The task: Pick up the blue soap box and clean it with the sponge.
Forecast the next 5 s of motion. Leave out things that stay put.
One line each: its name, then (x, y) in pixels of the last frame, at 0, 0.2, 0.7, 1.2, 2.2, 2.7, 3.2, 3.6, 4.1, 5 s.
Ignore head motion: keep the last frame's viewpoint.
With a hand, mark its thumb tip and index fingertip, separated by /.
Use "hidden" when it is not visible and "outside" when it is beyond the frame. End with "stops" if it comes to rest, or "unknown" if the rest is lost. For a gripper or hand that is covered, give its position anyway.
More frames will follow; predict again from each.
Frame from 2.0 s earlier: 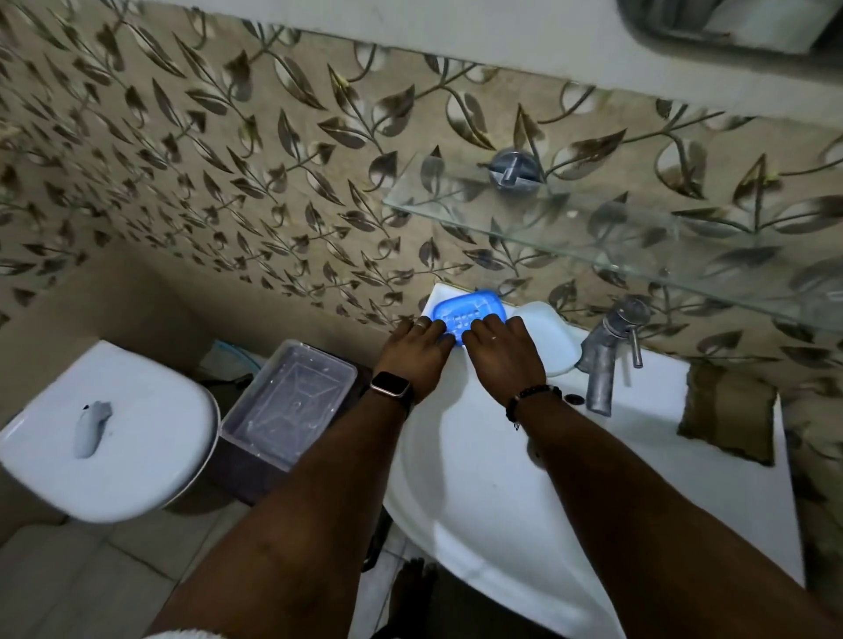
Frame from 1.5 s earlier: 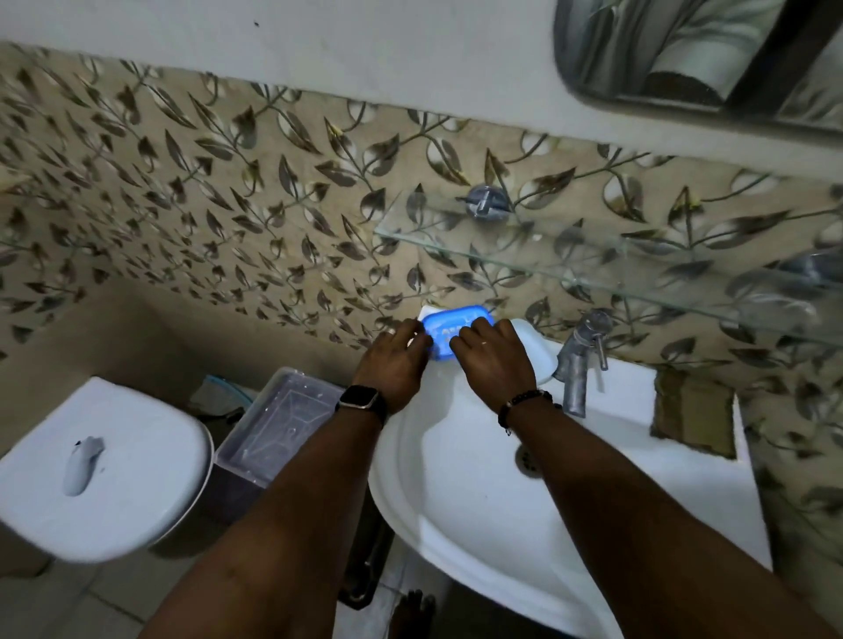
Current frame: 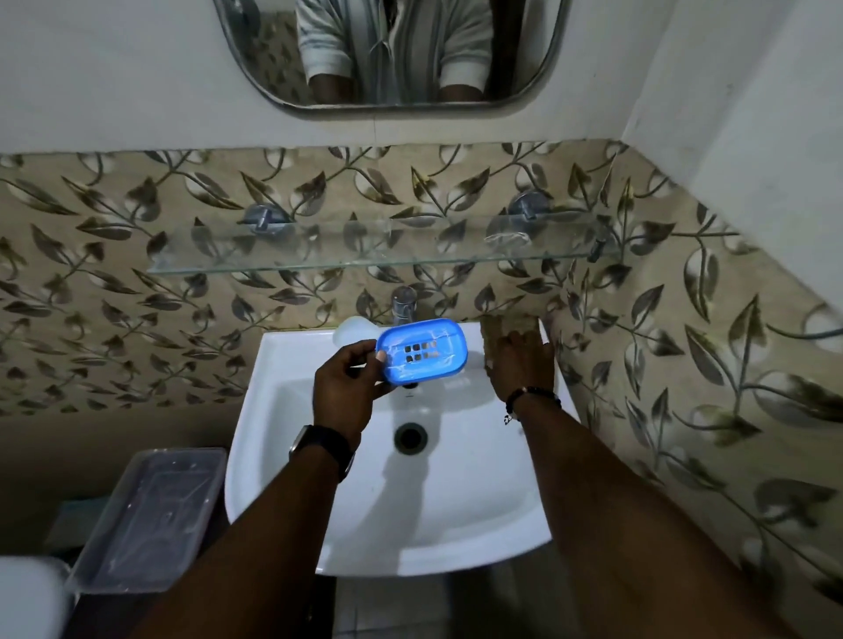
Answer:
blue soap dish: (421, 352) (421, 361) (417, 345) (445, 301) (405, 315) (403, 326) (387, 320) (381, 316) (389, 321) (371, 321)
olive-brown sponge cloth: (508, 329) (510, 331) (508, 323) (397, 305) (420, 329) (423, 302) (401, 322) (391, 336) (412, 318) (372, 316)
left hand: (381, 355)/(379, 348) (381, 364)/(378, 357) (381, 345)/(381, 339) (390, 322)/(395, 311) (374, 321)/(378, 313) (380, 321)/(384, 314) (362, 321)/(367, 312) (349, 318)/(351, 309) (351, 323)/(355, 312) (355, 316)/(359, 304)
right hand: (499, 367)/(497, 342) (502, 372)/(501, 354) (519, 299)/(521, 296) (418, 335)/(399, 311) (425, 338)/(422, 334) (440, 284)/(437, 277) (408, 319)/(405, 317) (401, 345)/(396, 338) (428, 336)/(417, 327) (389, 327)/(374, 320)

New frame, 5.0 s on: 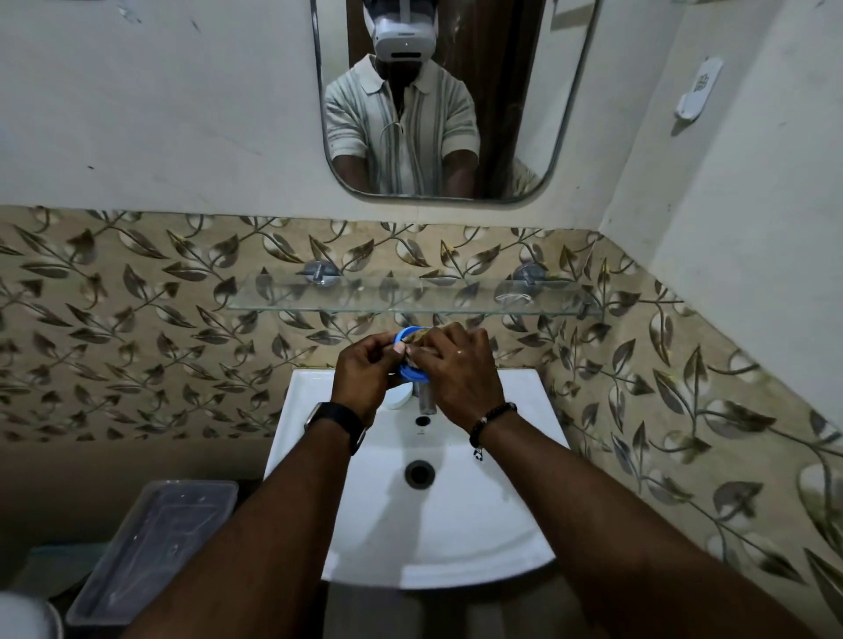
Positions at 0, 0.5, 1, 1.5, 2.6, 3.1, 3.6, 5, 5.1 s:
blue soap dish: (412, 354) (419, 352) (424, 350) (433, 361) (464, 321) (448, 374) (447, 361) (469, 364) (469, 364)
olive-brown sponge cloth: (414, 350) (438, 354) (441, 358) (458, 346) (483, 353) (472, 349) (470, 364) (500, 400) (502, 399)
left hand: (401, 349)/(406, 340) (393, 342)/(395, 335) (398, 343)/(394, 328) (415, 355)/(411, 360) (436, 354)/(436, 358) (422, 344)/(429, 347) (420, 352)/(427, 354) (438, 373)/(444, 356) (436, 372)/(445, 351)
right hand: (428, 359)/(415, 354) (450, 355)/(445, 350) (453, 370)/(438, 359) (468, 355)/(450, 330) (476, 337)/(473, 336) (484, 355)/(466, 334) (480, 378)/(481, 345) (504, 345)/(501, 371) (504, 351)/(498, 369)

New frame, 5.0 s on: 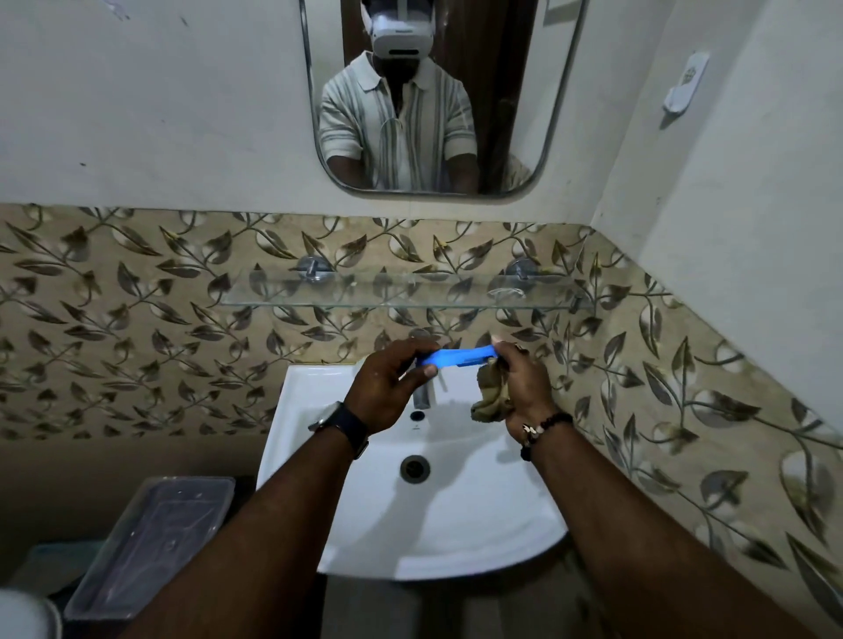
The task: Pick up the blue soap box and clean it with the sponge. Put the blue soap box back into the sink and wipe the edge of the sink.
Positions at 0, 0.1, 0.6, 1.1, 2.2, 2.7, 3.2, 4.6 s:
blue soap dish: (460, 357) (460, 357) (444, 346) (429, 358) (315, 382) (321, 384) (323, 384) (328, 384)
olive-brown sponge cloth: (491, 393) (493, 391) (469, 400) (463, 405) (351, 439) (353, 439) hidden (501, 384)
left hand: (429, 366)/(435, 349) (427, 365)/(436, 344) (418, 358)/(406, 332) (404, 375)/(391, 348) (292, 397)/(286, 389) (299, 393)/(287, 391) (304, 385)/(294, 386) (493, 385)/(490, 371)
right hand: (495, 338)/(492, 365) (495, 344)/(489, 362) (476, 363)/(480, 342) (458, 373)/(468, 351) (335, 398)/(337, 401) (334, 390)/(341, 383) (332, 379)/(343, 372) (531, 376)/(520, 369)

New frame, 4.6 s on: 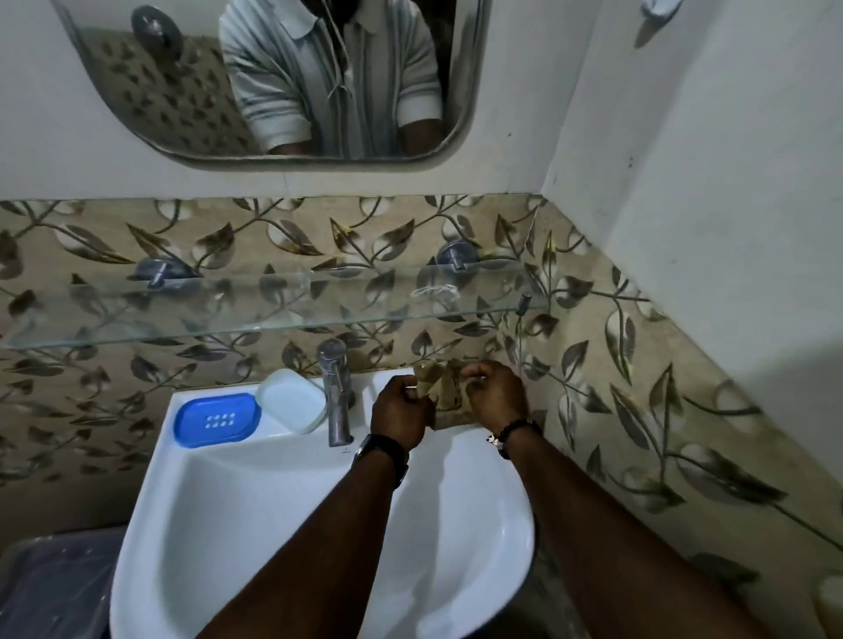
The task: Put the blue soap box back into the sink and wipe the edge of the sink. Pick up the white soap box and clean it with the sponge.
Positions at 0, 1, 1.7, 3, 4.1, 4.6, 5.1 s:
white soap box: (292, 401) (292, 401) (292, 401) (292, 401) (289, 471) (314, 456) (293, 442)
olive-brown sponge cloth: (445, 391) (464, 381) (456, 388) stops
left hand: (429, 405)/(426, 386) (456, 397)/(459, 370) (241, 472)/(197, 404) (269, 440)/(270, 403) (254, 485)/(258, 436) (284, 459)/(291, 411) (239, 429)/(256, 426)
right hand: (477, 387)/(463, 379) (472, 394)/(479, 360) (252, 453)/(291, 368) (286, 431)/(289, 436) (271, 468)/(282, 472) (324, 444)/(323, 445) (311, 472)/(318, 480)

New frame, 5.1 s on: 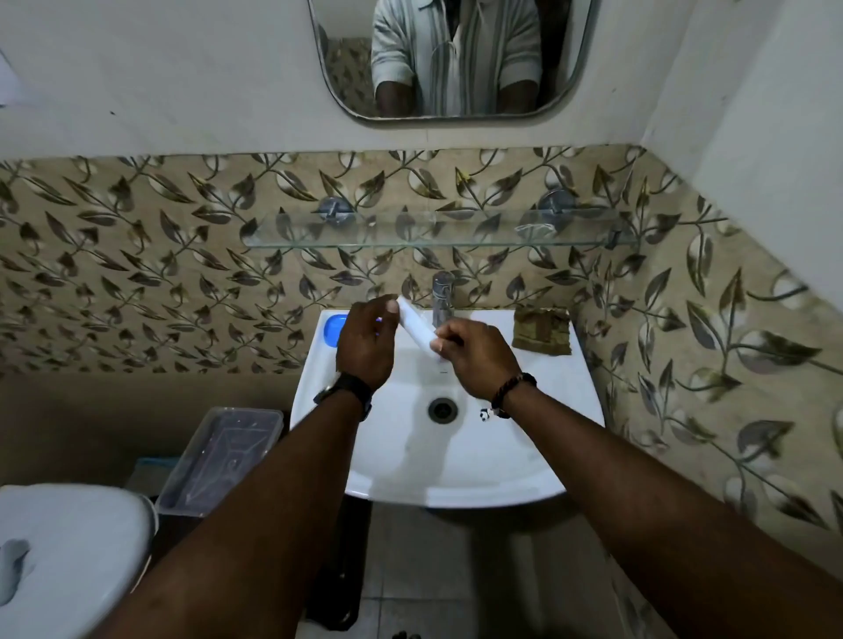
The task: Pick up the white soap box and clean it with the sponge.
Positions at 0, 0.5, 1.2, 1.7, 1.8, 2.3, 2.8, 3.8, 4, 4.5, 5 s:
white soap box: (419, 328) (440, 327) (457, 340) (447, 329) (492, 321) (440, 318) (431, 311) (428, 339) (421, 344) (439, 273) (442, 319)
olive-brown sponge cloth: (541, 331) (541, 331) (536, 326) (468, 316) (466, 319) (457, 312) (443, 317) (440, 309) (419, 312) (455, 311) (476, 303)
left hand: (390, 303)/(396, 311) (406, 323)/(415, 326) (425, 335)/(433, 339) (448, 326)/(458, 333) (447, 328)/(459, 333) (416, 318)/(432, 326) (409, 319)/(419, 325) (397, 315)/(404, 331) (411, 323)/(413, 330) (400, 287)/(414, 291) (404, 286)/(418, 287)
right hand: (435, 340)/(439, 347) (507, 316)/(505, 306) (540, 339)/(531, 322) (477, 332)/(468, 326) (462, 347)/(452, 335) (444, 341)/(458, 321) (430, 353)/(419, 335) (439, 325)/(437, 305) (434, 320)/(419, 307) (452, 304)/(455, 291) (442, 317)/(461, 289)

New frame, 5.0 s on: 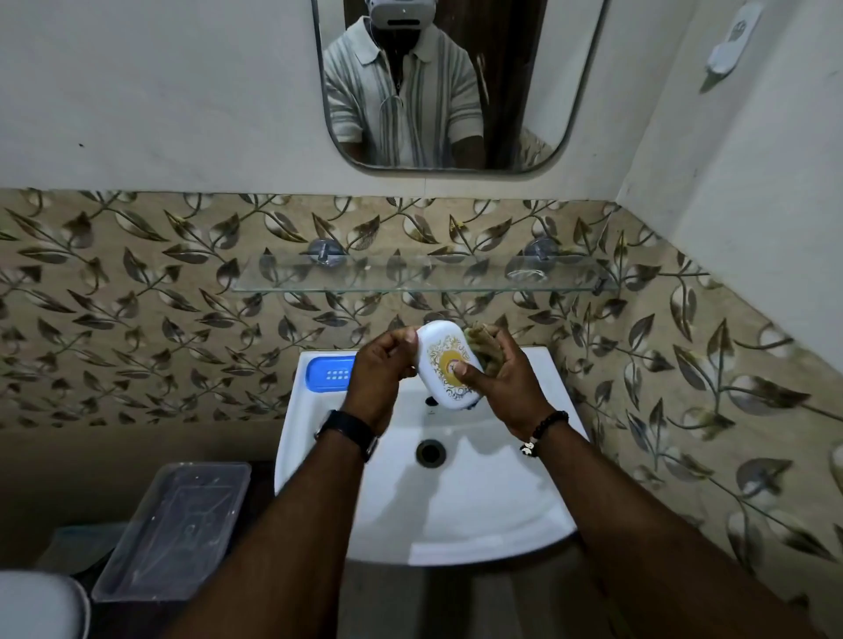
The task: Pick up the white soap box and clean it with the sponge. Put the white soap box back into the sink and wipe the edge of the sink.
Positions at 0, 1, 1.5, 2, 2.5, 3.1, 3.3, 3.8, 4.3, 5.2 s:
white soap box: (448, 365) (428, 370) (430, 378) (430, 361) (434, 362) (390, 388) (379, 403) (391, 364) (390, 359) hidden
olive-brown sponge cloth: (483, 349) (472, 386) (444, 372) (441, 378) (486, 410) (430, 451) (413, 465) (397, 420) (385, 414) (365, 358)
left hand: (415, 334)/(429, 335) (414, 359)/(413, 340) (455, 396)/(440, 354) (435, 383)/(415, 348) (424, 381)/(404, 344) (374, 400)/(357, 380) (363, 410)/(343, 404) (378, 380)/(363, 375) (377, 373)/(358, 363) (353, 346)/(347, 365)
right hand: (454, 365)/(469, 336) (475, 391)/(466, 370) (444, 391)/(448, 368) (456, 368)/(453, 376) (468, 362)/(472, 347) (417, 401)/(426, 391) (401, 418)/(410, 410) (391, 384)/(415, 366) (380, 377)/(410, 360) (369, 355)/(364, 343)

